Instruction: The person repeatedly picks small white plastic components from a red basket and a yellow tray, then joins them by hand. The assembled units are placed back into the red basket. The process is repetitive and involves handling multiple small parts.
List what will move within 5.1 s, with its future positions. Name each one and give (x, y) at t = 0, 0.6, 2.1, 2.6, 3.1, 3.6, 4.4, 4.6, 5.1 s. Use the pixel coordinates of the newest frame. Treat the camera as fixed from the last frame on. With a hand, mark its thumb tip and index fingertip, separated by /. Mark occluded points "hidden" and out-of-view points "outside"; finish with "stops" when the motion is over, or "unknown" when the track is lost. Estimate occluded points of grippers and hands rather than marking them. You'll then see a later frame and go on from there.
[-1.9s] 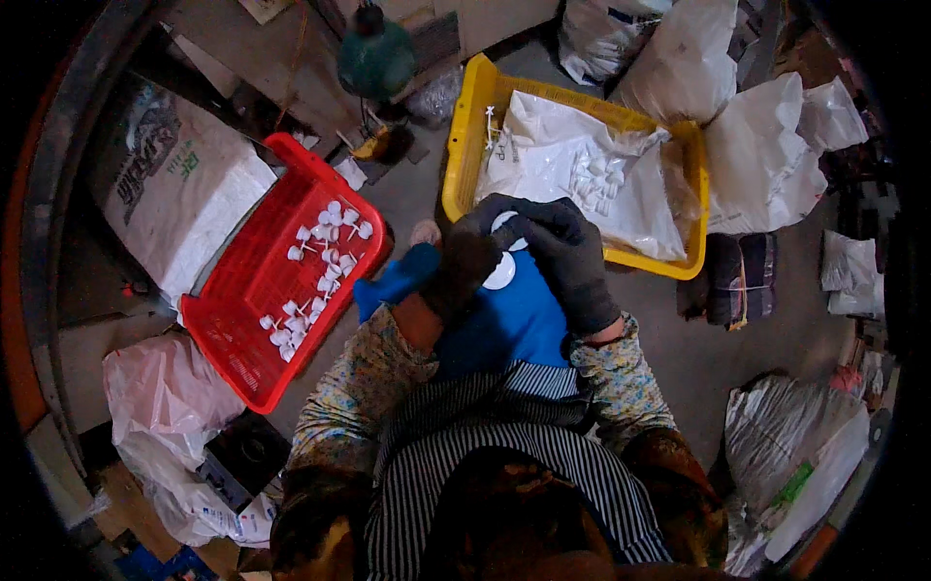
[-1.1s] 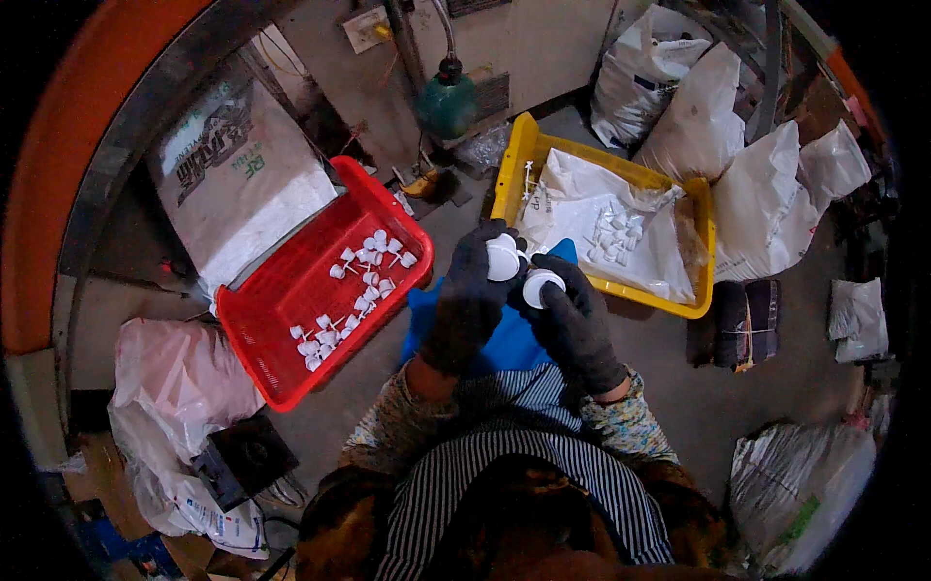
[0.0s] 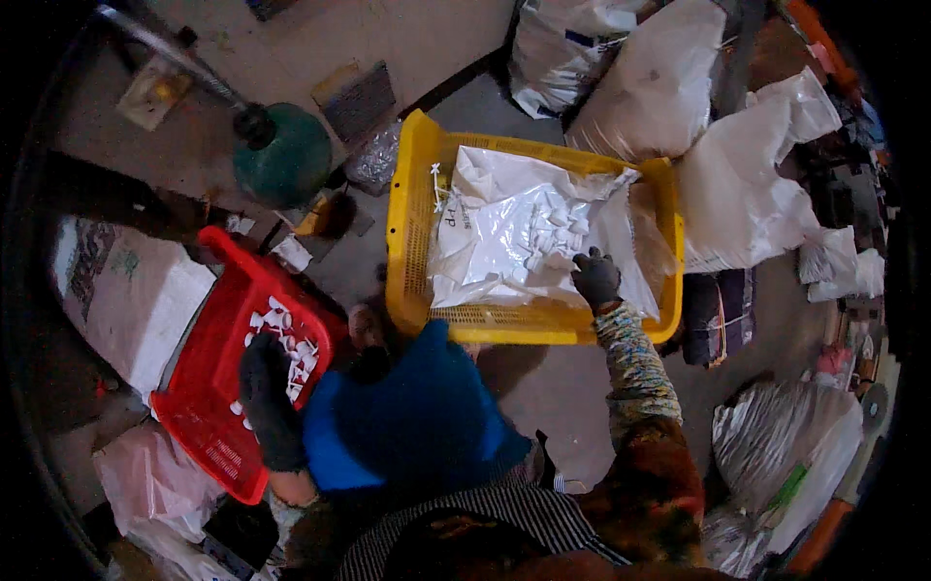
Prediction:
white twin caps on a sprue: (253, 341) (280, 331) (254, 428) hidden hidden hidden hidden hidden hidden
white twin caps on a sprue: hidden hidden (231, 385) (240, 377) (241, 365) (222, 373) stops
white twin caps on a sprue: hidden hidden (261, 397) (261, 397) (255, 394) (247, 391) (194, 370) stops
white twin caps on a sprue: hidden hidden hidden hidden hidden hidden (280, 399) (288, 398) (254, 381)
left hand: (262, 354)/(268, 335) (278, 346)/(289, 341) (262, 421)/(263, 422) (246, 376)/(234, 382) (261, 368)/(244, 361) (281, 392)/(264, 384) (289, 402)/(273, 402) (287, 391)/(273, 393) (263, 404)/(249, 386)
right hand: (577, 268)/(579, 256) (542, 236)/(547, 232) (530, 211)/(529, 202) (552, 258)/(548, 255) (543, 266)/(539, 264) (518, 276)/(517, 272) stops

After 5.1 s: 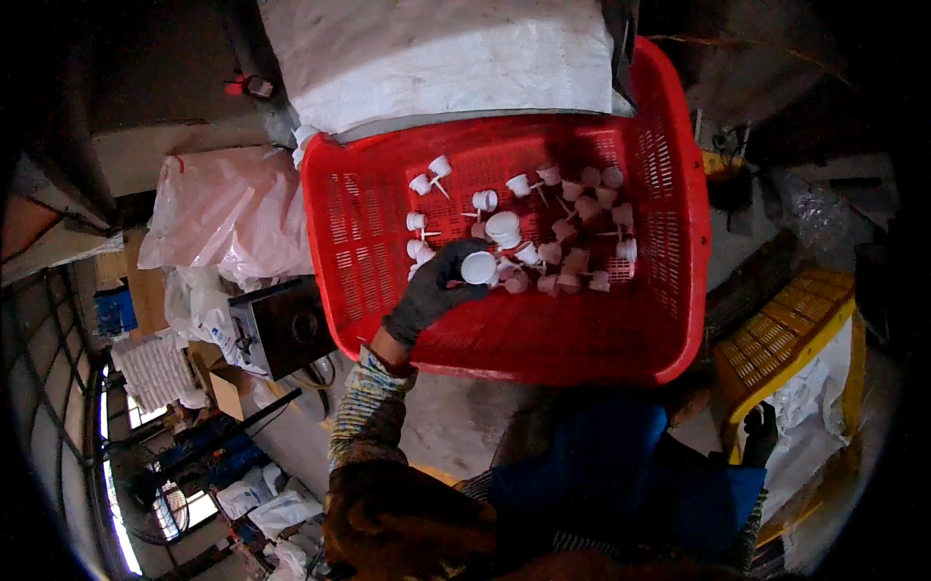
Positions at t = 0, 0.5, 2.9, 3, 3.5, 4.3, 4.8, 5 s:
white twin caps on a sprue: (482, 212) (490, 204) outside outside outside outside stops
left hand: (480, 288)/(476, 245) (498, 207)/(466, 182) outside outside (653, 518)/(684, 490) outside/(656, 576) outside outside
right hand: (754, 409)/(756, 402) (756, 412)/(758, 405) outside outside outside outside outside outside

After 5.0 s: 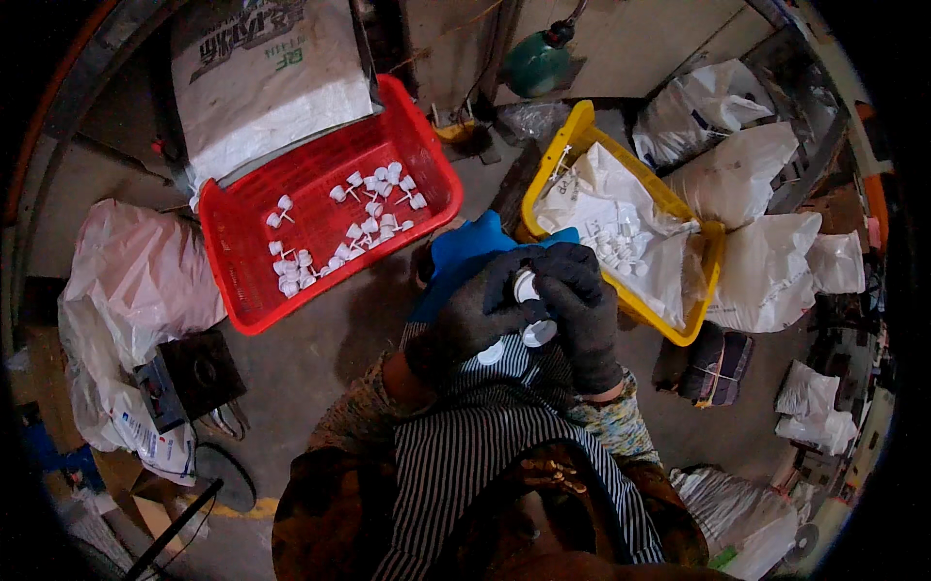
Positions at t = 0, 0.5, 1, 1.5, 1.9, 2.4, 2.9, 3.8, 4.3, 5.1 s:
white round plastic lid: (529, 286) (531, 284) (532, 292) (508, 275) (492, 204) (522, 208) (545, 212) (555, 246) (561, 247) (570, 240)
white twin caps on a sprue: (279, 212) (279, 212) (279, 212) (279, 212) (279, 212) (283, 224) (294, 216) (262, 264) hidden hidden
white twin caps on a sprue: (531, 306) (531, 295) (529, 286) (496, 262) (330, 210) hidden hidden hidden hidden hidden
left hand: (537, 314)/(537, 255) (529, 298)/(532, 260) (531, 300)/(530, 256) (493, 298)/(478, 234) (337, 219)/(320, 205) (300, 217)/(282, 223) (310, 220)/(299, 210) (292, 281)/(281, 267) (265, 199)/(286, 188) (269, 132)/(273, 137)
right hand: (542, 289)/(539, 270) (547, 288)/(545, 252) (543, 292)/(553, 260) (517, 286)/(520, 259) (499, 205)/(498, 202) (536, 208)/(541, 210) (525, 209)/(530, 208) (565, 255)/(568, 236) (570, 253)/(579, 240) (525, 200)/(532, 194)

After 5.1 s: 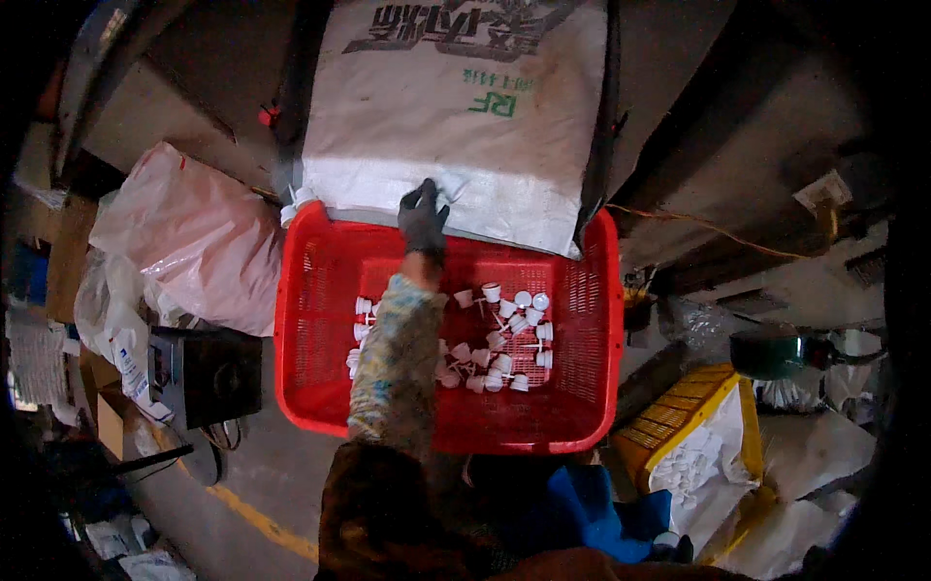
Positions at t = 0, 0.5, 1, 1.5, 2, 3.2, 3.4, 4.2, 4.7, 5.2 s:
white round plastic lid: (668, 542) (651, 573) outside outside outside outside (613, 580) outside outside outside
white twin caps on a sprue: (442, 189) (542, 394) (592, 552) outside outside outside outside outside outside outside
left hand: (421, 185)/(422, 189) (544, 432)/(546, 392) (578, 558)/(605, 526) outside/(630, 562) outside outside outside/(628, 567) outside outside/(631, 580) outside
right hand: (661, 480)/(669, 465) (657, 570)/(670, 546) outside outside outside outside outside outside outside/(640, 579) outside

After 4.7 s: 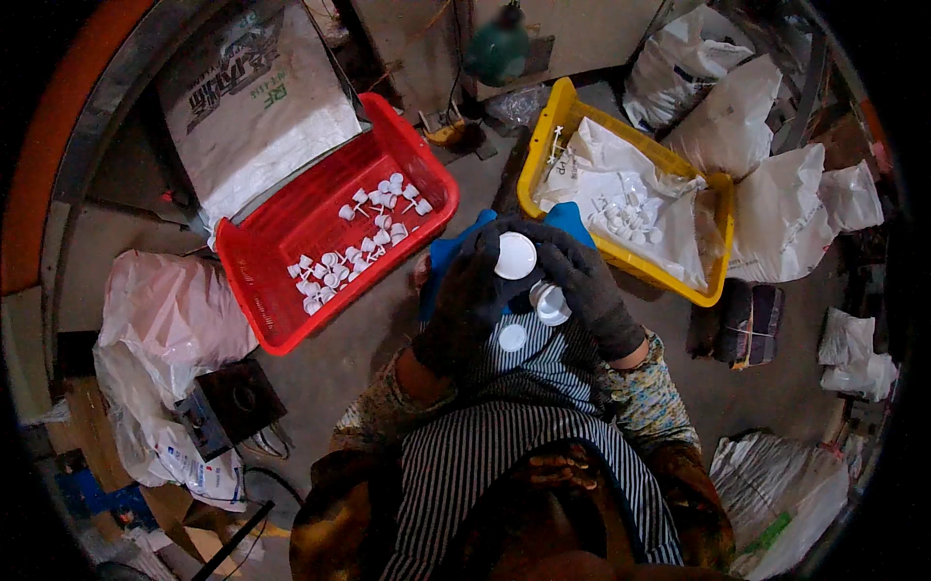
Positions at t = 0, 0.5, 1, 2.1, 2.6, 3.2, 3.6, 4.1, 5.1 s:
white round plastic lid: (514, 256) (490, 263) (442, 250) (506, 271) (517, 273) (539, 289) (553, 280) (555, 298) (558, 299)
white twin caps on a sprue: (535, 285) (516, 293) (480, 259) (518, 268) (520, 277) (533, 279) (544, 263) (553, 287) (557, 286)
left hand: (526, 280)/(512, 232) (515, 271)/(507, 244) (469, 255)/(462, 239) (527, 298)/(514, 248) (532, 295)/(530, 248) (539, 299)/(542, 264) (565, 292)/(550, 233) (561, 310)/(566, 260) (564, 312)/(553, 248)
right hand: (537, 255)/(521, 227) (517, 269)/(504, 242) (521, 336)/(520, 315) (537, 271)/(532, 245) (537, 274)/(534, 247) (536, 299)/(539, 262) (558, 282)/(558, 241) (564, 305)/(564, 256) (574, 316)/(561, 264)

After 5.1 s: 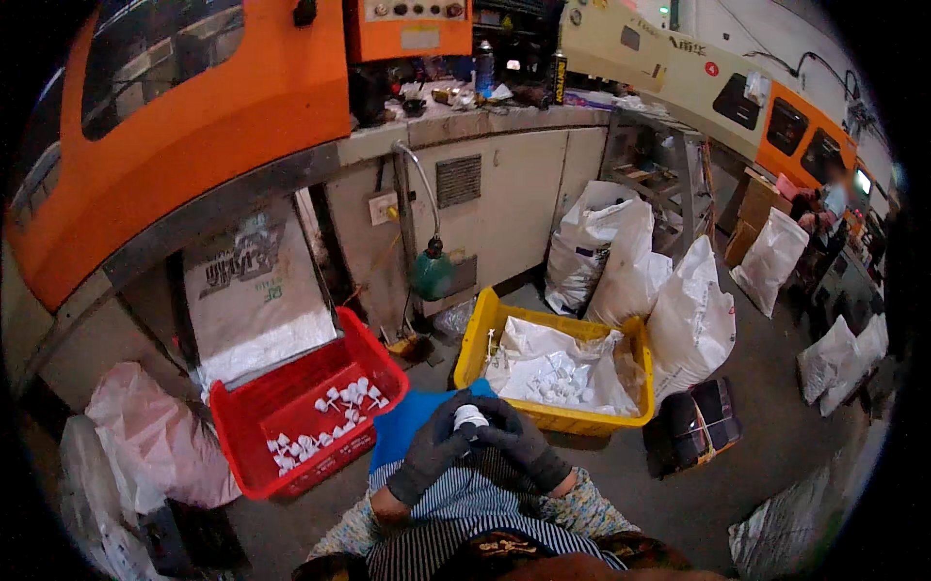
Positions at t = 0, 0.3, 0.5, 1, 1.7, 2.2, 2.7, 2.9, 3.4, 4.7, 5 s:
white round plastic lid: (471, 423) (468, 421) (454, 388) (411, 282) (370, 248) (391, 285) (385, 288) (377, 295) (405, 325) (437, 347) hidden
white twin caps on a sprue: (468, 414) (465, 412) (452, 379) (404, 274) (364, 244) (385, 278) (380, 282) (369, 289) (398, 323) (431, 347) hidden
small black tray: (413, 106) (413, 106) (413, 106) (413, 106) (417, 96) (434, 114) (423, 96) hidden hidden hidden hidden
crumpled white rag: (463, 99) (463, 99) (463, 99) (463, 99) hidden hidden (460, 73) (404, 247) (415, 309) (466, 370) (524, 375)
left hand: (475, 428)/(464, 393) (473, 427)/(457, 391) (462, 395)/(448, 367) (408, 279)/(404, 270) (377, 253)/(358, 233) (396, 286)/(378, 266) (391, 291)/(378, 278) (385, 300)/(360, 275) (419, 338)/(389, 306) (430, 365)/(406, 344) (314, 454)/(306, 454)
right hand: (481, 428)/(472, 403) (473, 422)/(466, 396) (466, 389)/(458, 366) (446, 122)/(445, 113) (421, 77)/(416, 78) (446, 99)/(459, 98) (455, 82)/(464, 80) (430, 244)/(420, 230) (432, 337)/(417, 312) (474, 359)/(466, 353) (527, 361)/(521, 361)

